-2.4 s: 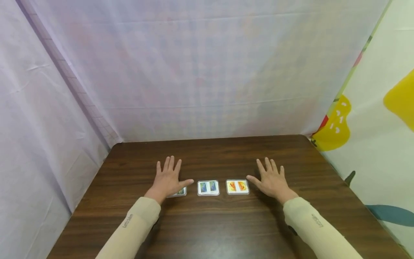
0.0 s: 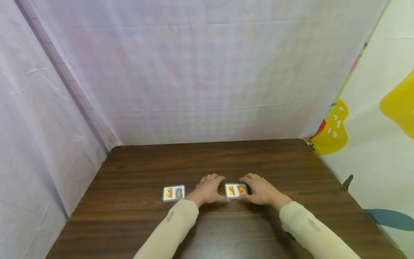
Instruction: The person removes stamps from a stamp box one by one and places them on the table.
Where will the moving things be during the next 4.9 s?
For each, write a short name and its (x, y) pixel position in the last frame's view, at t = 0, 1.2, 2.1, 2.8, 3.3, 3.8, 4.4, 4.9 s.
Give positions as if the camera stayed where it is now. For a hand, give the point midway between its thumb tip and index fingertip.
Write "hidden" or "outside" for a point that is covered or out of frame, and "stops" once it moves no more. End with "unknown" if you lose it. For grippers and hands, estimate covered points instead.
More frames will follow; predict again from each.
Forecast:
clear plastic box lid: (236, 190) (236, 189) (235, 189) (235, 190) (236, 190) (236, 189) (242, 188) (251, 189)
right hand: (243, 186) (243, 188) (243, 188) (243, 188) (243, 188) (244, 188) (249, 187) (258, 187)

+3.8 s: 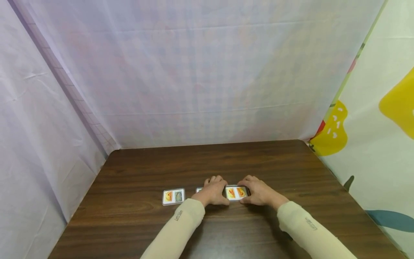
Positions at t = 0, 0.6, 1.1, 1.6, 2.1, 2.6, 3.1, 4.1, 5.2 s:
clear plastic box lid: (237, 191) (242, 190) (252, 191) (264, 191) (272, 192) (273, 192) stops
right hand: (244, 190) (249, 190) (258, 189) (271, 190) (278, 191) (279, 191) (280, 191) (261, 184) (249, 183)

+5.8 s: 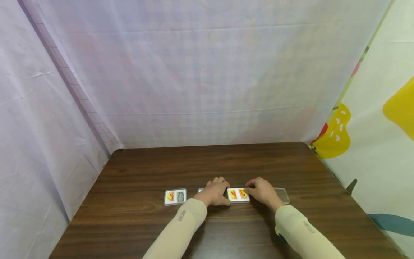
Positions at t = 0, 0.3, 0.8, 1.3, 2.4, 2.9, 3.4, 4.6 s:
orange and yellow stamp: (243, 194) (243, 193) (244, 193) (244, 192) (245, 183) stops
right hand: (250, 187) (250, 187) (251, 187) (251, 186) (252, 178) (253, 174) stops

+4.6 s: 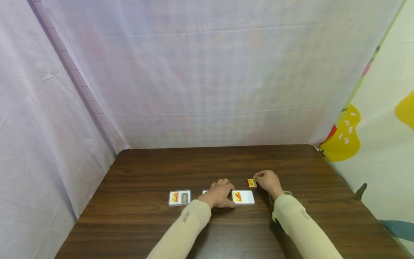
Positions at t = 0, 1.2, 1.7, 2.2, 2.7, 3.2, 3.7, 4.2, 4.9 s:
right hand: (259, 177) (255, 177) (252, 180) (248, 185) stops

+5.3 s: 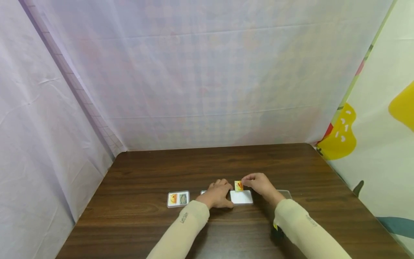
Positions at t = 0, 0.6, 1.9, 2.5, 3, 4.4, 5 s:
right hand: (247, 181) (248, 177) (249, 174) (252, 176) (264, 189) (286, 196) (281, 194)

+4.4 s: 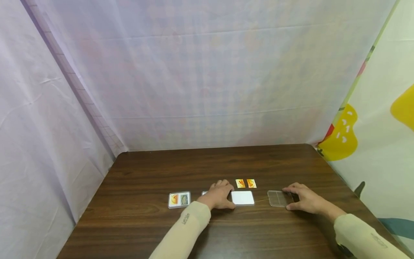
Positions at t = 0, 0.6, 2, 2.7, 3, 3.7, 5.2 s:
clear plastic box lid: (280, 199) (275, 196) (243, 196) stops
right hand: (287, 197) (282, 195) (253, 193) stops

